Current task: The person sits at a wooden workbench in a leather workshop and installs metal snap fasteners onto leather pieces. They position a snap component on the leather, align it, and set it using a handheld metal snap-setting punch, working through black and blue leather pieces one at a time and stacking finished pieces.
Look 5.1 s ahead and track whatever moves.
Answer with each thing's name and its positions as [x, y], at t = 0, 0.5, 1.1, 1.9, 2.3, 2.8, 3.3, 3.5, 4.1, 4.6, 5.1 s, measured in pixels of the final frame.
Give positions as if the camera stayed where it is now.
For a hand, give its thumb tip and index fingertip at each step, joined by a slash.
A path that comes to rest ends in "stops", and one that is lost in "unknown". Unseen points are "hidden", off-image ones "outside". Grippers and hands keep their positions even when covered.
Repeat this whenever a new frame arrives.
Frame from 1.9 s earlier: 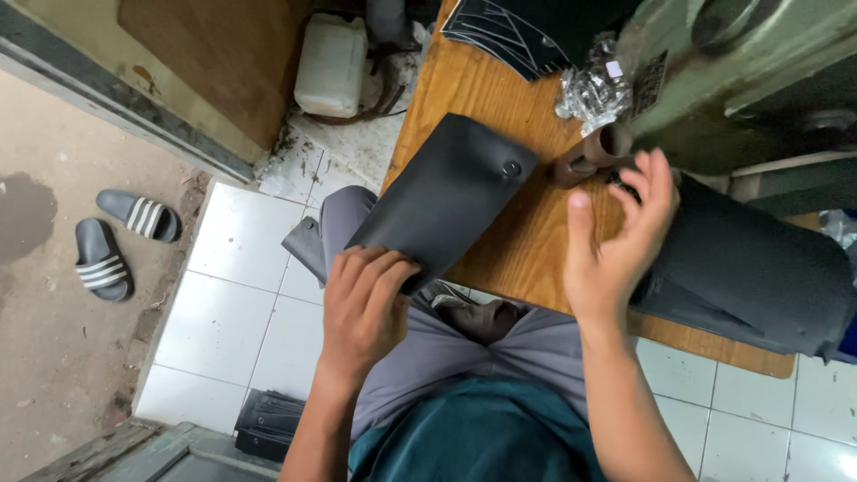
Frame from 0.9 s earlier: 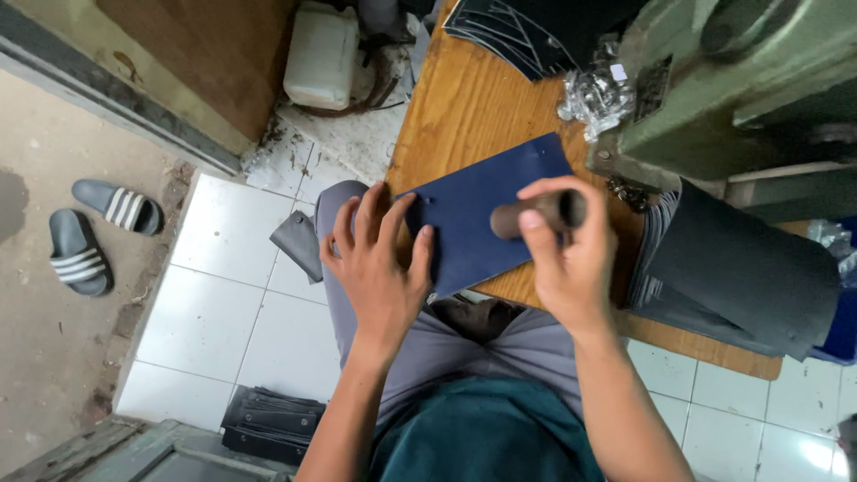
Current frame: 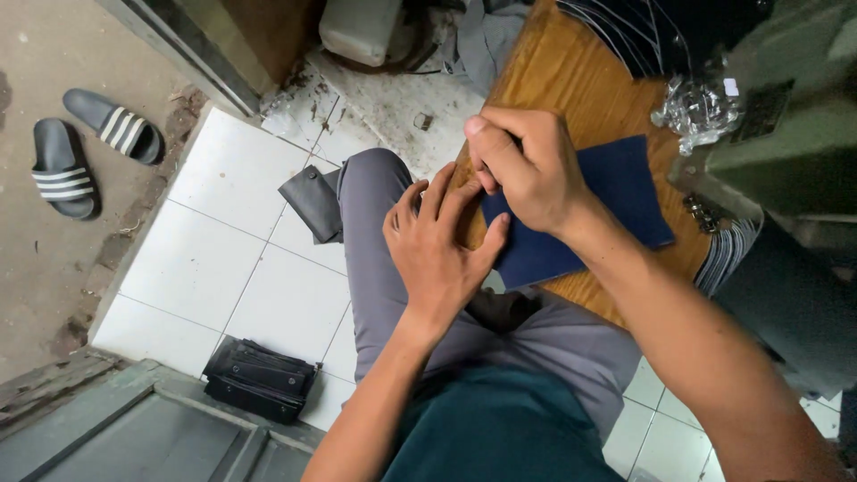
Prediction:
black leather piece with blue backing: [589, 208] [575, 215] [576, 210] [585, 197] [585, 198] [582, 197] [565, 203] [562, 207] [560, 206] [559, 208] [568, 206]
tubular metal snap-setting punch: [509, 167] [551, 181] [538, 168] [521, 182] [519, 159] [507, 172] [545, 160] [563, 156] [542, 163] [559, 166] [545, 166]
left hand: [507, 209]/[483, 181] [498, 221]/[487, 172] [493, 226]/[460, 166] [494, 222]/[471, 174] [494, 218]/[469, 170] [495, 220]/[470, 172] [492, 218]/[467, 167] [494, 221]/[470, 167] [486, 222]/[494, 179] stops
right hand: [470, 119]/[485, 183] [571, 147]/[545, 180] [571, 120]/[544, 154] [514, 148]/[499, 183] [518, 117]/[510, 155] [484, 139]/[486, 178] [537, 127]/[522, 161] [570, 119]/[554, 153] [549, 126]/[533, 159] [559, 132]/[539, 161] [545, 132]/[528, 163]

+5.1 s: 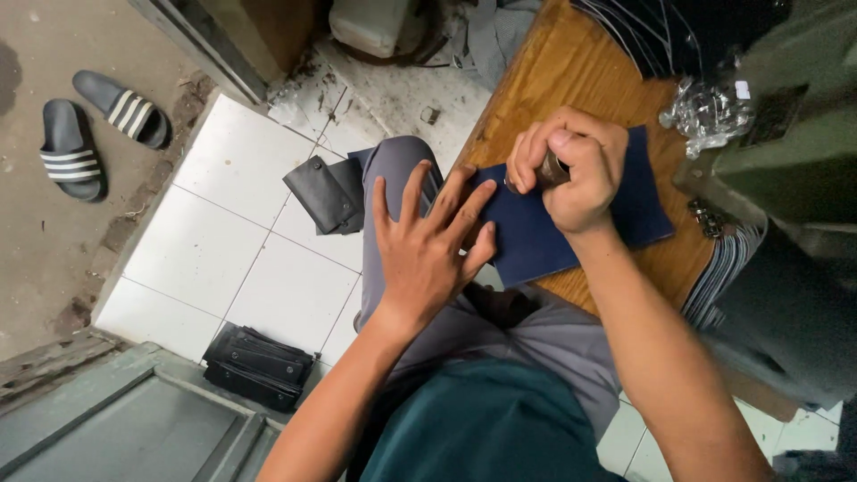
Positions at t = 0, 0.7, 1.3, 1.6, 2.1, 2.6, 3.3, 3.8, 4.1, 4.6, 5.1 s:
black leather piece with blue backing: [569, 212] [587, 201] [572, 211] [560, 212] [329, 222] [332, 179] stops
black leather piece with blue backing: [795, 315] [795, 315] [795, 315] [795, 315] [795, 315] [795, 315] [795, 315] [795, 315] [756, 305] [841, 423] [646, 347]
tubular metal snap-setting punch: [549, 170] [515, 176] [678, 282] [680, 265] [691, 273] [684, 274] [700, 250] stops
left hand: [489, 219]/[494, 177] [497, 217]/[479, 151] [497, 228]/[454, 154] [505, 244]/[473, 176] [243, 279]/[207, 270] [342, 285]/[336, 263] [366, 216]/[368, 197] [679, 334]/[703, 327] [701, 369]/[714, 333] [686, 373]/[699, 365] [539, 353]/[548, 322]
right hand: [551, 136]/[532, 167] [510, 140]/[495, 173] [749, 282]/[724, 283] [766, 258]/[753, 252] [732, 280]/[759, 278] [699, 284]/[743, 259] [684, 322]/[716, 329] [844, 389]/outside [778, 396]/[839, 382] outside [759, 343]/[827, 322]

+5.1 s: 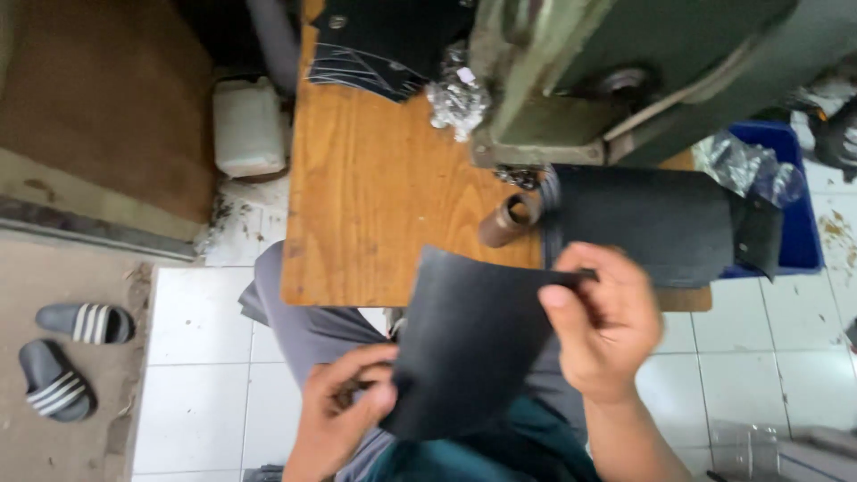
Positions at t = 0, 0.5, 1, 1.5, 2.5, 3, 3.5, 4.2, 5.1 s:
black leather piece with blue backing: [475, 341] [360, 260] [367, 249] [383, 243] [369, 240] stops
tubular metal snap-setting punch: [509, 220] [502, 223] [422, 126] stops
small metal snap fastener: hidden hidden hidden hidden [424, 270] [432, 315] [365, 316] [428, 334] [433, 332]
small metal snap fastener: hidden hidden hidden hidden hidden hidden [469, 268] [490, 221] [490, 221]
left hand: [393, 391]/[397, 359] [346, 261]/[308, 225] [379, 283]/[343, 234] [394, 271]/[376, 218] [431, 281]/[420, 260] [439, 324]/[420, 322] [364, 324]/[365, 317] [430, 346]/[422, 342] [409, 349]/[392, 320]
right hand: [550, 295]/[583, 251] [484, 236]/[503, 191] [414, 146]/[422, 71] [512, 210]/[518, 181] [491, 225]/[490, 208] [444, 320]/[436, 312] [476, 273]/[467, 272] [438, 348]/[425, 321] [445, 339]/[432, 311]

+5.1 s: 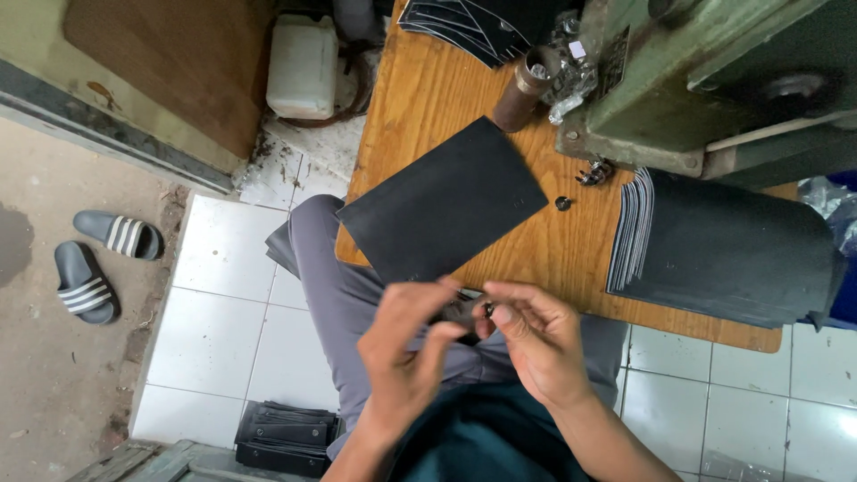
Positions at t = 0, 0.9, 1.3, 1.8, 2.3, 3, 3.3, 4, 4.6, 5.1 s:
black leather piece with blue backing: [441, 202] [428, 208] [421, 209] [420, 209] [429, 208] [412, 218] [410, 206] stops
small metal snap fastener: [487, 309] [402, 296] hidden hidden hidden [360, 276] [353, 257] [344, 257] stops
small metal snap fastener: [562, 204] [562, 204] [562, 204] [562, 204] [562, 204] [562, 204] [556, 207] [461, 318] [460, 318] [472, 325]
left hand: [468, 322]/[456, 289] [387, 302]/[392, 275] [382, 303]/[389, 275] [382, 306]/[389, 282] [385, 302]/[394, 281] [360, 275]/[348, 273] [363, 263]/[323, 244] [457, 324]/[456, 325] [458, 326]/[464, 324] [460, 332]/[466, 330]
right hand: [500, 319]/[489, 288] [416, 296]/[411, 291] [404, 290]/[395, 289] [408, 287]/[399, 286] [409, 280]/[435, 261] [538, 227]/[559, 202] [554, 213]/[563, 206] [463, 327]/[463, 308] [462, 329]/[461, 315] [470, 338]/[468, 314]

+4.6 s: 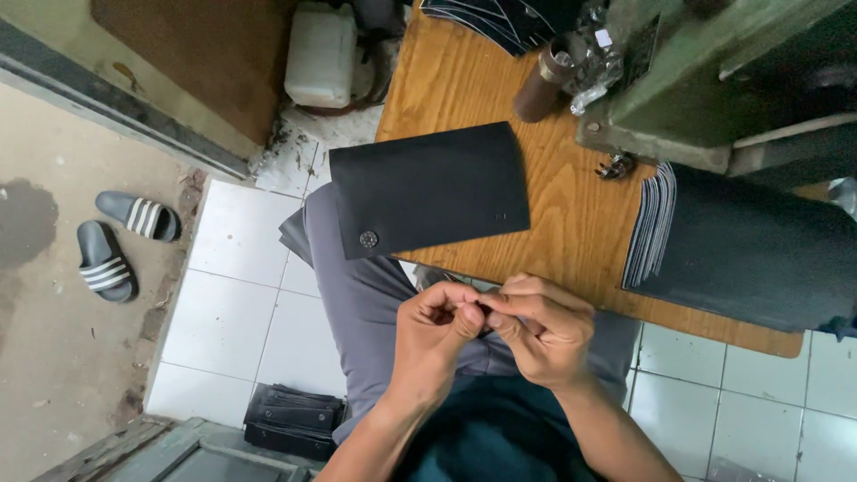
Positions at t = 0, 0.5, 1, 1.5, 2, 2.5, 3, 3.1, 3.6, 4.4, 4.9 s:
black leather piece with blue backing: [430, 189] [430, 189] [411, 193] [399, 208] [398, 217] [411, 230] [432, 230] [432, 231] [395, 242] [440, 202] [458, 217]
small metal snap fastener: [368, 240] [368, 240] [344, 236] [317, 236] [316, 270] [340, 299] [360, 302] [359, 302] [308, 250] [363, 169] [373, 222]
small metal snap fastener: [482, 305] [495, 312] [496, 254] [512, 289] [487, 282] [486, 285] [485, 280] [484, 279] [483, 275] [492, 163] [460, 135]
left hand: [481, 312]/[485, 311] [483, 318]/[488, 317] [379, 254]/[375, 252] [427, 264]/[431, 276] [438, 281]/[443, 281] [458, 285]/[465, 283] [457, 296]/[464, 290] [461, 294]/[456, 329] [431, 294]/[442, 288] [359, 253]/[356, 255] [390, 264]/[370, 253]
right hand: [484, 315]/[484, 301] [493, 324]/[492, 301] [491, 255]/[499, 250] [512, 299]/[517, 288] [487, 278]/[490, 278] [492, 275]/[494, 274] [490, 290]/[505, 210] [493, 290]/[508, 216] [488, 283]/[487, 268] [535, 99]/[605, 20] [520, 78]/[536, 37]

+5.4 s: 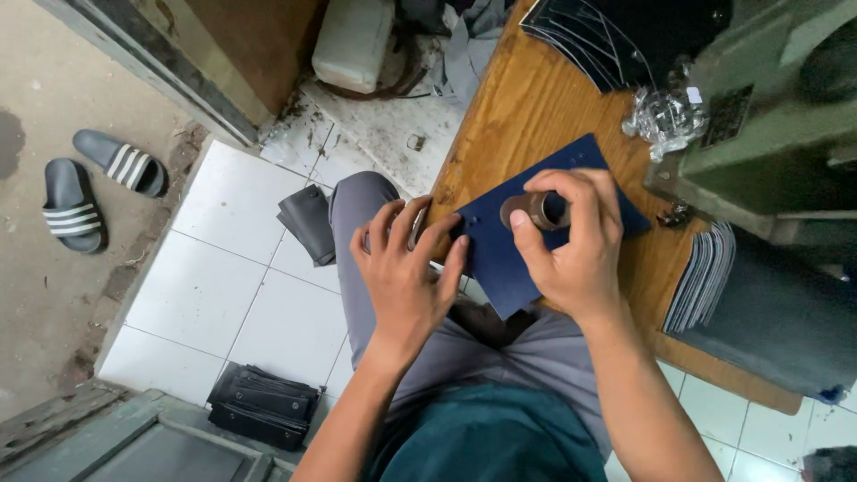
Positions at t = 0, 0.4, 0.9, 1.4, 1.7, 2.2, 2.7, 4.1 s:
tubular metal snap-setting punch: [536, 210] [542, 201] [527, 203] [513, 204] [505, 196] [516, 186] [500, 196] [503, 194]
left hand: [467, 231]/[459, 218] [479, 244]/[452, 200] [471, 246]/[452, 220] [477, 246]/[452, 199] [478, 247]/[446, 196] [475, 248]/[445, 196] [475, 248]/[444, 192] [475, 248]/[453, 214]
right hand: [513, 208]/[533, 181] [504, 202]/[510, 205] [430, 215]/[428, 236] [512, 181]/[500, 202] [523, 158]/[513, 179] [566, 140]/[548, 158] [540, 142]/[526, 161] [513, 159]/[500, 180]

